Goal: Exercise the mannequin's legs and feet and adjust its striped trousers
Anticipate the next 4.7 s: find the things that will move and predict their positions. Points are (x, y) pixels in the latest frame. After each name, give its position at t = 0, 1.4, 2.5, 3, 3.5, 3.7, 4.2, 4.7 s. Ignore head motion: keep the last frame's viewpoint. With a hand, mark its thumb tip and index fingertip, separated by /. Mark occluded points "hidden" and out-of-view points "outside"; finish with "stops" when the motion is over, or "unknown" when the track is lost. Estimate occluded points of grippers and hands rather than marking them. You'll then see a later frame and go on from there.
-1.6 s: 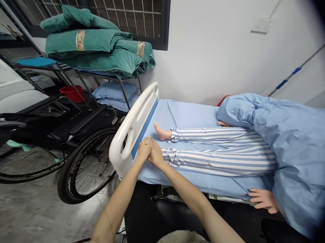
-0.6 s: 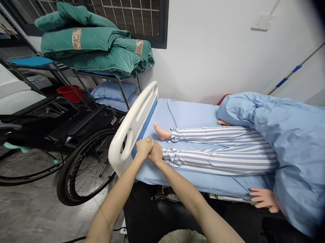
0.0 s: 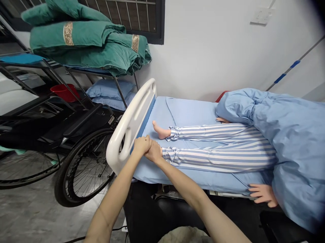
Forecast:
mannequin: (222, 145) (209, 142) (204, 139) (201, 140) stops
left hand: (150, 140)/(148, 138) (152, 132)/(151, 137) (155, 130)/(152, 134) unknown
right hand: (144, 150)/(147, 143) (161, 127)/(160, 128) (160, 125)/(158, 128) (158, 127)/(159, 129) (160, 125)/(160, 129) (158, 127)/(159, 129) stops

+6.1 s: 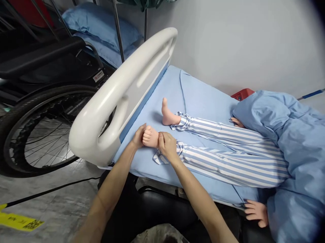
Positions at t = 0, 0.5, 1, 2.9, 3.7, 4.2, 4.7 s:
mannequin: (231, 150) (228, 152) (228, 151) (247, 161) stops
blue and white striped trousers: (231, 153) (231, 153) (231, 153) (237, 161) (237, 161) (235, 159) (225, 157)
right hand: (161, 134)/(157, 136) (162, 133)/(157, 137) (161, 133)/(158, 137) (180, 161)/(179, 153) (208, 177)/(204, 173) (209, 178)/(207, 174) (210, 178)/(207, 175)

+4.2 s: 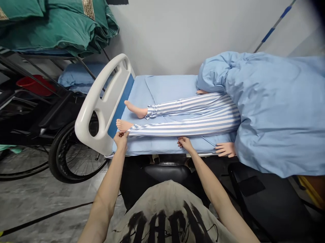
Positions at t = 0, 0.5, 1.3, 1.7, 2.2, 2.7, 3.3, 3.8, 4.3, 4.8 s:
left hand: (129, 132)/(125, 133) (139, 138)/(137, 136) (148, 110)/(145, 108) unknown
right hand: (179, 141)/(178, 139) (179, 140)/(178, 139) (178, 140)/(177, 140) (178, 140)/(178, 140) (179, 141)/(178, 140) (180, 143)/(178, 142) (181, 125)/(180, 122) (179, 124)/(180, 123) (180, 125)/(179, 123) (165, 110)/(166, 113)

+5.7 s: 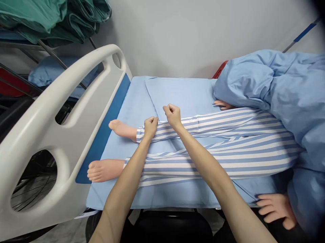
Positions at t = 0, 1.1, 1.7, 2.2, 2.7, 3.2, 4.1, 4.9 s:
left hand: (158, 117)/(157, 124) (199, 108)/(196, 115) (222, 104)/(220, 110) (221, 110)/(219, 114) (162, 107)/(160, 113) (151, 118)/(150, 123) (176, 111)/(174, 118) (200, 111)/(196, 119)
right hand: (164, 107)/(169, 115) (203, 103)/(206, 111) (223, 103)/(226, 110) (236, 100)/(238, 105) (212, 90)/(215, 98) (156, 115)/(163, 122) (193, 102)/(196, 111) (208, 104)/(214, 111)

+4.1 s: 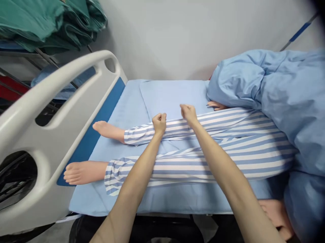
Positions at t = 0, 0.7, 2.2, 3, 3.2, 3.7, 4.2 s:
left hand: (165, 112)/(163, 120) (190, 112)/(186, 120) (145, 116)/(142, 122) (142, 117)/(140, 123) (148, 121)/(145, 126) (164, 113)/(161, 119) (166, 114)/(162, 119)
right hand: (181, 102)/(185, 112) (198, 105)/(203, 111) (202, 106)/(204, 109) (147, 116)/(152, 120) (157, 108)/(163, 113) (171, 111)/(176, 115) (192, 103)/(197, 108)

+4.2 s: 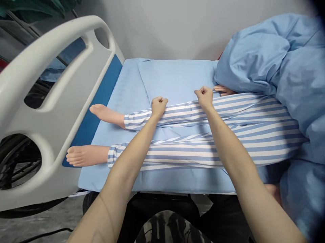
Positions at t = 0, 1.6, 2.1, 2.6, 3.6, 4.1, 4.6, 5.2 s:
left hand: (167, 99)/(162, 103) (212, 95)/(208, 100) (212, 96)/(209, 99) (174, 126)/(175, 125) (133, 141)/(129, 151) (148, 141)/(144, 151) (178, 145)/(172, 154) (204, 141)/(200, 149)

